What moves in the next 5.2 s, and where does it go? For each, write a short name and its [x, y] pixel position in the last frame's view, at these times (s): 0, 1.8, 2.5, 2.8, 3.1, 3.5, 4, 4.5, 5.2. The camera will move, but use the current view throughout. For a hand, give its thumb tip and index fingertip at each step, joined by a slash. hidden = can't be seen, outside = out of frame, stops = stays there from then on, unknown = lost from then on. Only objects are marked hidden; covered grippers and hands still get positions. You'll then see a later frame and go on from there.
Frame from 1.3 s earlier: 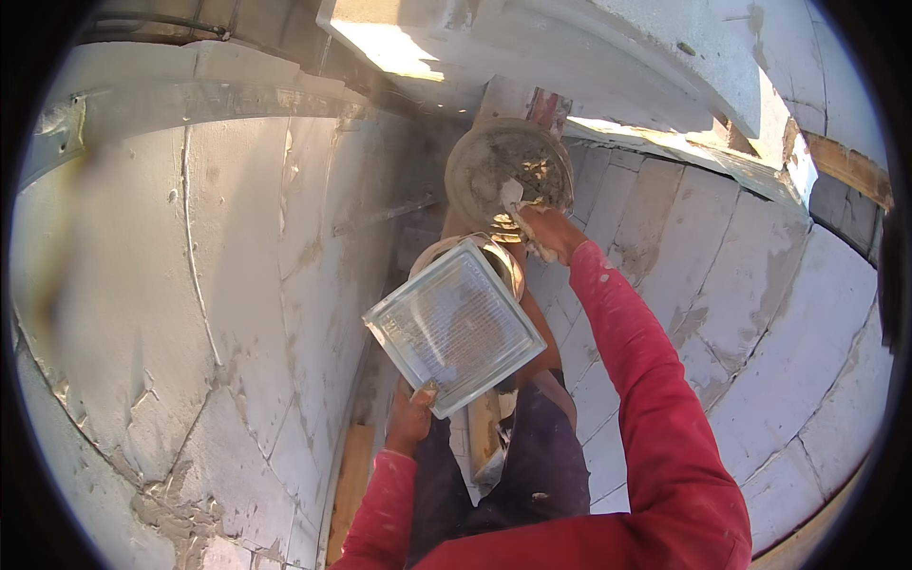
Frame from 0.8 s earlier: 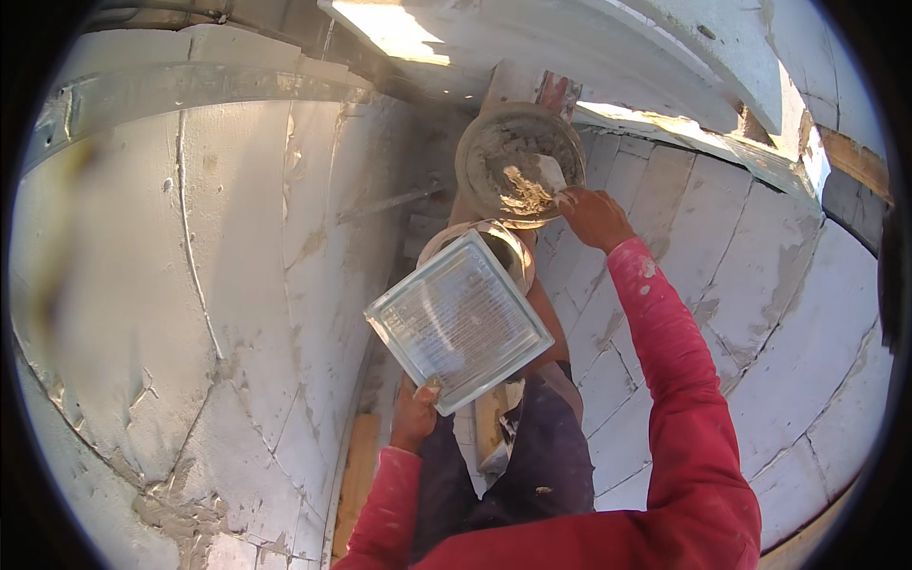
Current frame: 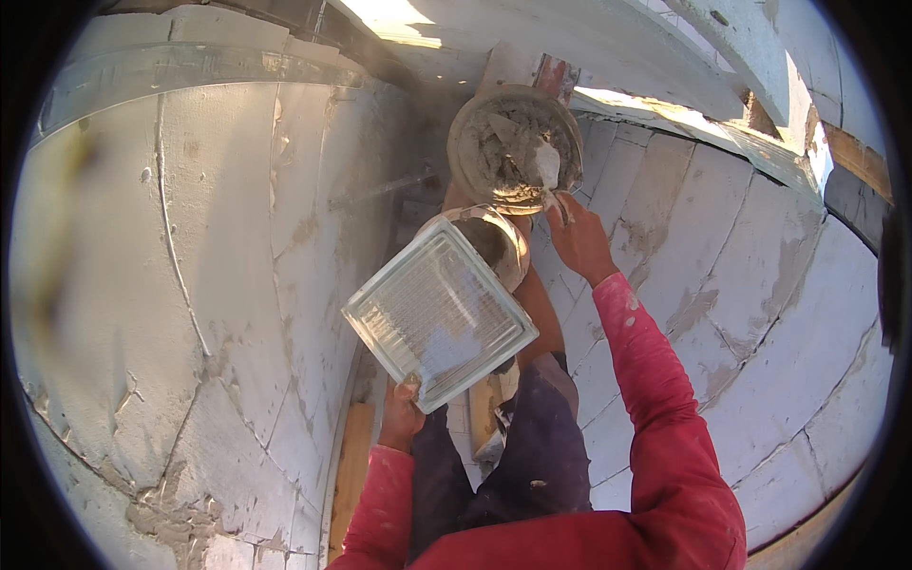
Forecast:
ribbed square glass block: [440, 315] [455, 331] stops
wooden-handled mortar trowel: [549, 174] [453, 34] [542, 177] [536, 172] [484, 44] [445, 23] outside outside outside
left hand: [414, 383]/[417, 350] [426, 391]/[428, 367] [424, 390]/[424, 356] [424, 386]/[430, 359] [428, 386]/[429, 360] stops
right hand: [550, 214]/[555, 199] [437, 83]/[447, 73] [552, 192]/[556, 192] [551, 213]/[552, 205] [464, 136]/[485, 97] [421, 94]/[448, 60] [429, 77]/[441, 20] outside [500, 103]/[512, 46]

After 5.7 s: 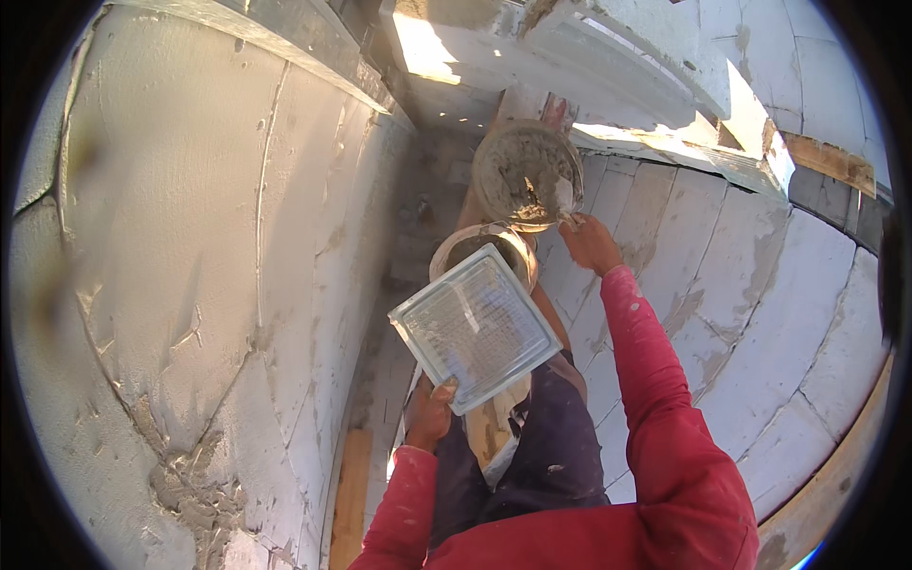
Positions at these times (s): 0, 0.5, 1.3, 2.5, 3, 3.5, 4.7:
ribbed square glass block: [476, 328] [478, 326] [469, 317] [603, 440] [605, 455] [608, 487] [634, 378]
wooden-handled mortar trowel: [564, 197] [555, 196] [561, 171] [555, 197] stops
left hand: [448, 386]/[448, 360] [452, 382]/[450, 356] [442, 373]/[450, 344] [523, 500]/[494, 365] [466, 518]/[458, 382] [525, 557]/[474, 430] [466, 400]/[492, 324]
right hand: [559, 233]/[562, 218] [575, 229]/[563, 230] [559, 233]/[578, 199] [616, 438]/[526, 306] [658, 422]/[612, 313] [736, 466]/[706, 322] [727, 491]/[796, 296]

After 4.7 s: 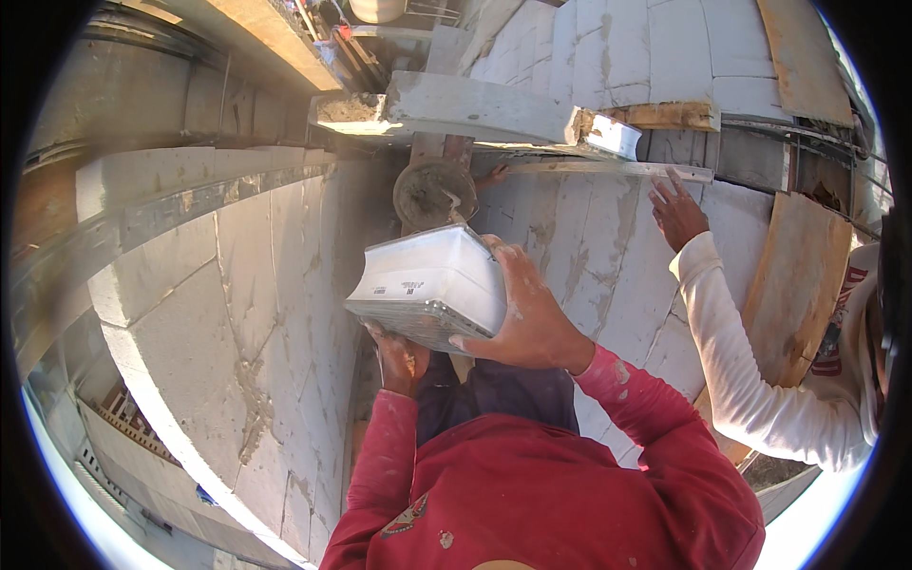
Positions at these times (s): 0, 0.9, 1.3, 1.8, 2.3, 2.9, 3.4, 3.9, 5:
ribbed square glass block: [425, 295] [418, 319] [414, 295] [335, 175] [312, 111] [313, 111] [314, 101] [329, 96] [339, 99]
left hand: [364, 317]/[385, 288] [359, 341]/[379, 304] [355, 325]/[379, 286] [359, 282]/[374, 258] [382, 242]/[382, 225] [279, 150]/[316, 113] [294, 129]/[294, 113] [320, 118]/[314, 116] [340, 118]/[306, 116]
right hand: [461, 340]/[490, 240] [455, 368]/[475, 270] [446, 351]/[473, 228] [360, 196]/[375, 49] [305, 110]/[318, 1] [262, 89]/[290, 60] [289, 110]/[268, 35] [300, 107]/[292, 35] [313, 111]/[293, 80]

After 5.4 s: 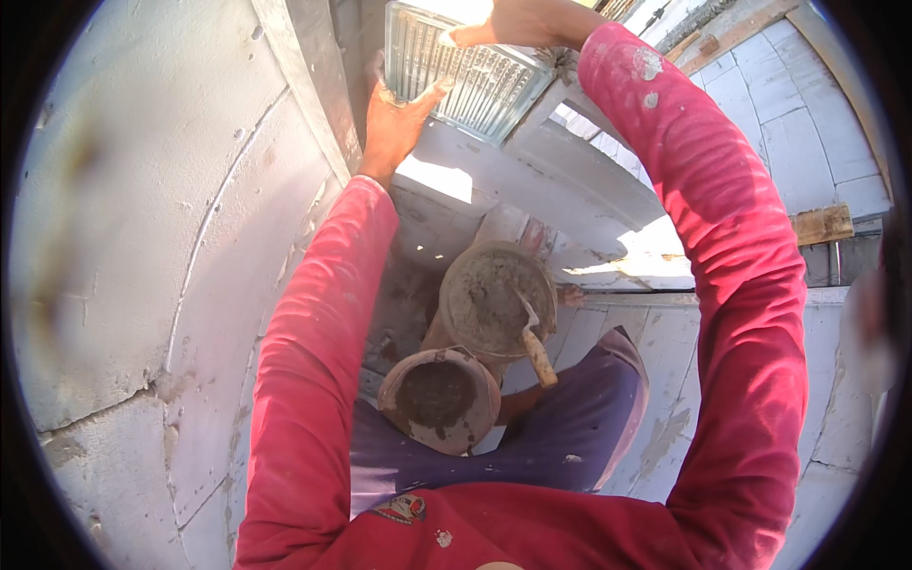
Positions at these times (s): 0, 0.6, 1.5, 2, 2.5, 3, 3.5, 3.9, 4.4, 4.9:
ribbed square glass block: [465, 71] [470, 65] [472, 72] [473, 73] [469, 76] [456, 77] [482, 81] [483, 83] [480, 84] [471, 79]
left hand: [447, 88]/[400, 55] [439, 117]/[394, 97] [434, 115]/[399, 91] [437, 112]/[392, 90] [435, 115]/[387, 93] [431, 101]/[376, 79] [441, 73]/[408, 56] [426, 68]/[400, 48] [410, 85]/[394, 79] [415, 130]/[406, 122]
right hand: [453, 39]/outside [473, 41]/outside [466, 35]/outside [471, 34]/outside [467, 33]/outside [454, 38]/outside [475, 31]/outside [473, 28]/outside [469, 33]/outside [464, 36]/outside

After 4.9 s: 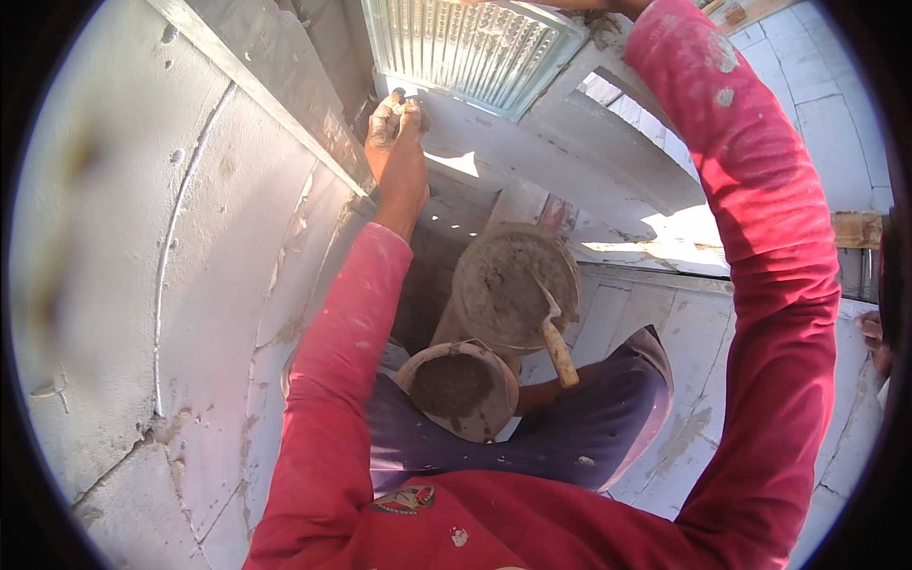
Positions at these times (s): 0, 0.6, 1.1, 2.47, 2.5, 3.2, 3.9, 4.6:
wooden-handled mortar trowel: [551, 315] [551, 315] [551, 315] [551, 315] [551, 315] [551, 315] [553, 313] [579, 314]
left hand: [413, 105]/[402, 95] [413, 91]/[415, 86] [424, 86]/[421, 81] [430, 85]/[422, 83] [426, 86]/[418, 84] [510, 104]/[452, 35] [516, 57]/outside [458, 16]/outside
right hand: outside outside outside outside outside outside [552, 330]/[567, 300] [581, 362]/[586, 335]

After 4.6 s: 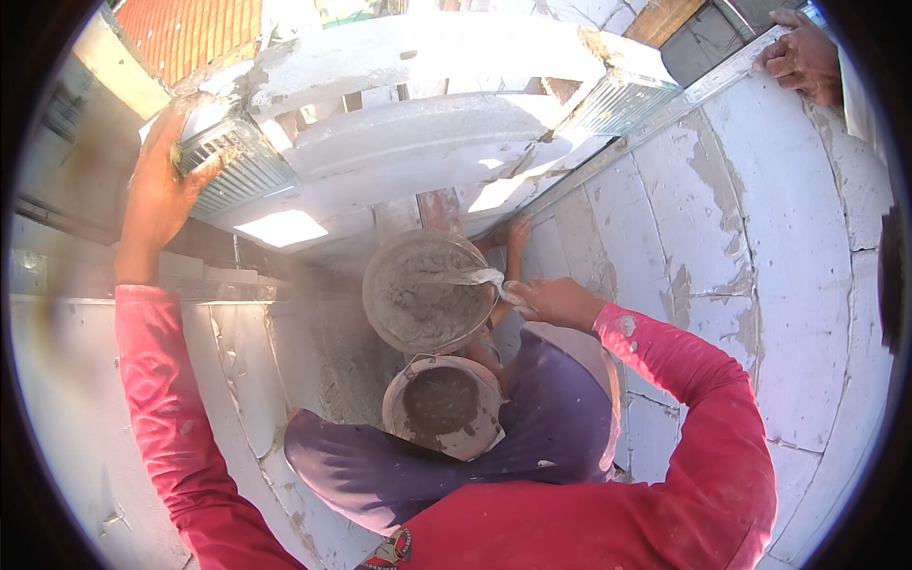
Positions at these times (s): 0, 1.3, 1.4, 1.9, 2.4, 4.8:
wooden-handled mortar trowel: [487, 276] [511, 297] [516, 299] [531, 308] [489, 269] [467, 283]
left hand: [204, 157]/[190, 102] [223, 154]/[203, 89] [235, 156]/[212, 87] [225, 154]/[201, 82] [203, 161]/[191, 102] unknown
right hand: [523, 313]/[514, 288] [553, 326]/[543, 303] [551, 321]/[538, 303] [541, 320]/[539, 300] [503, 303]/[500, 279] unknown

